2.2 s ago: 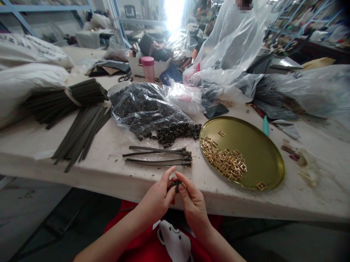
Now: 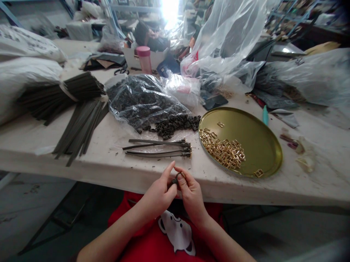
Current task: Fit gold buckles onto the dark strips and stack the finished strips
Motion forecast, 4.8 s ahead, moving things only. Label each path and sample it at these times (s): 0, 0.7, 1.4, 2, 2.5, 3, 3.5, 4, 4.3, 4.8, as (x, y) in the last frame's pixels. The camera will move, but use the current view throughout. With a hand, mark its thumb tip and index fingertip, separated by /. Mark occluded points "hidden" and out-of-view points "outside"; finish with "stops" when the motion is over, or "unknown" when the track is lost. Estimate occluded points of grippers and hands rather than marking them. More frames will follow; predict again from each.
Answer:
dark strip with gold buckle: (174, 180) (178, 178) (177, 189) (180, 197) (179, 199) (177, 201) (175, 199) stops
left hand: (175, 185)/(174, 163) (178, 182)/(178, 186) (177, 191)/(179, 197) (180, 197)/(182, 205) (179, 202)/(180, 205) (179, 203)/(181, 200) (170, 203)/(175, 200) (169, 202)/(168, 209) (168, 201)/(165, 205) (173, 202)/(170, 203)
right hand: (179, 176)/(175, 169) (182, 180)/(177, 168) (182, 188)/(180, 184) (186, 195)/(184, 193) (181, 198)/(184, 195) (180, 201)/(185, 198) (179, 202)/(183, 197) (177, 203)/(183, 199) (178, 204)/(179, 199) (182, 204)/(180, 200)

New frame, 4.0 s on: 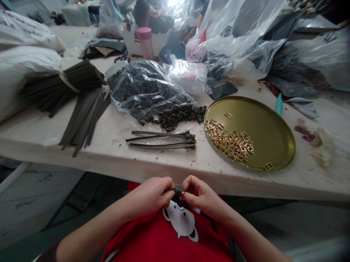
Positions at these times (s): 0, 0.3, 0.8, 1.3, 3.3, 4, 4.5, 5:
dark strip: hidden hidden hidden hidden (70, 130) (167, 168) (177, 165) (174, 171)
left hand: (172, 193)/(171, 200) (171, 192)/(169, 196) (176, 194)/(173, 194) (176, 198)/(176, 197) (75, 112)/(80, 115) (172, 171)/(174, 169) (180, 169)/(178, 166) (178, 175)/(175, 172)
right hand: (181, 195)/(187, 191) (181, 196)/(182, 190) (186, 196)/(183, 192) (182, 199)/(176, 196) unknown

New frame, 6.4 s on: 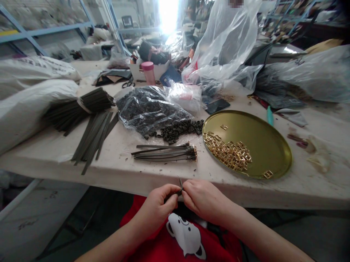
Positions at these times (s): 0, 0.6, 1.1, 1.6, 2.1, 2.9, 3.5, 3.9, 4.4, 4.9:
dark strip: (180, 191) (179, 193) (179, 193) (182, 190) (179, 189) (178, 183) (175, 186) (177, 185) (182, 178) (176, 174)
left hand: (179, 196)/(185, 197) (180, 199)/(185, 202) (179, 196)/(182, 198) (173, 197)/(181, 191) (176, 193)/(181, 198) (174, 192)/(175, 199) (174, 187)/(175, 195) (175, 188)/(178, 194) (172, 191)/(180, 178) (170, 182)/(176, 174)
right hand: (183, 191)/(186, 198) (184, 195)/(185, 202) (184, 192)/(190, 205) (186, 191)/(191, 204) (184, 190)/(183, 203) (180, 188)/(185, 196) (184, 203)/(192, 216) (188, 202)/(185, 203) (181, 179)/(183, 188) (180, 170)/(183, 180)

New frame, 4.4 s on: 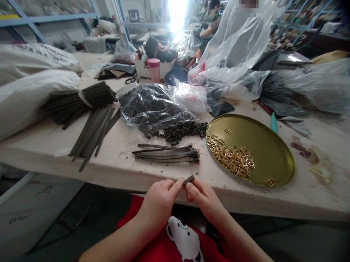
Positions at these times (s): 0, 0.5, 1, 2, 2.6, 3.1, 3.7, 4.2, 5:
dark strip: (185, 182) (180, 177) (175, 171) (172, 160) (186, 174) (182, 178) (181, 180) (182, 180) (192, 176)
small dark keeper loop: hidden hidden hidden (185, 145) (196, 167) (190, 170) (188, 174) (188, 177) hidden
left hand: (175, 194)/(183, 181) (174, 186)/(180, 177) (176, 173)/(172, 177) (171, 161)/(168, 168) (185, 179)/(182, 184) (181, 184)/(177, 186) (179, 187)/(181, 189) (180, 183)/(185, 186) (187, 187)/(184, 193)
right hand: (185, 183)/(187, 193) (184, 173)/(186, 184) (179, 163)/(184, 174) (185, 145)/(188, 146) (195, 170)/(199, 173) (191, 168)/(190, 169) (191, 171)/(189, 170) (190, 174)/(189, 174) (184, 183)/(186, 176)

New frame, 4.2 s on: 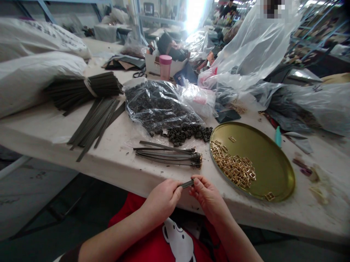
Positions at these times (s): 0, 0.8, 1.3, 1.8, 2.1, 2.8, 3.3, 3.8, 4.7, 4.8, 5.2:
dark strip: (185, 185) (196, 182) (190, 175) (185, 168) (193, 170) (194, 180) (192, 171) (186, 167) (189, 176) (188, 179) (185, 180)
gold buckle: hidden hidden hidden (217, 139) (197, 172) (208, 179) (200, 171) (190, 170) (183, 177) (182, 179) (183, 181)
left hand: (183, 187)/(187, 191) (191, 193)/(186, 199) unknown
right hand: (195, 179)/(193, 179) (188, 188)/(189, 181) (217, 147)/(215, 145) (217, 140)/(220, 143) (199, 172)/(199, 177) (213, 180)/(203, 168) (202, 171)/(192, 162) (193, 166)/(190, 169) (199, 177)/(186, 175) (199, 176)/(186, 177) (189, 182)/(190, 186)

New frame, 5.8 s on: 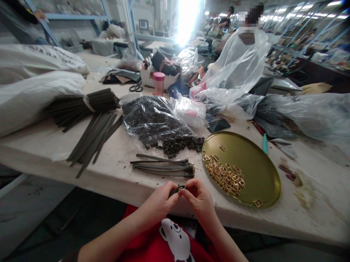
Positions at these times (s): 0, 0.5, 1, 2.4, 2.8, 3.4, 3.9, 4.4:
dark strip: (180, 188) (177, 191) (175, 190) (178, 171) (176, 182) (172, 178) (172, 184) (173, 192)
gold buckle: (179, 188) (179, 192) (177, 193) (181, 172) (179, 182) (176, 179) (176, 183) (177, 188)
left hand: (180, 193)/(180, 195) (175, 197)/(178, 200) (174, 194)/(184, 185) (176, 172)/(176, 176) (174, 184)/(175, 187) (172, 182)/(175, 176) (170, 190)/(176, 177) (171, 198)/(174, 176)
right hand: (181, 190)/(185, 190) (184, 192)/(181, 188) (180, 185)/(180, 180) (182, 168)/(183, 173) (180, 178)/(182, 183) (176, 178)/(177, 178) (178, 179)/(176, 173) (180, 188)/(175, 180)

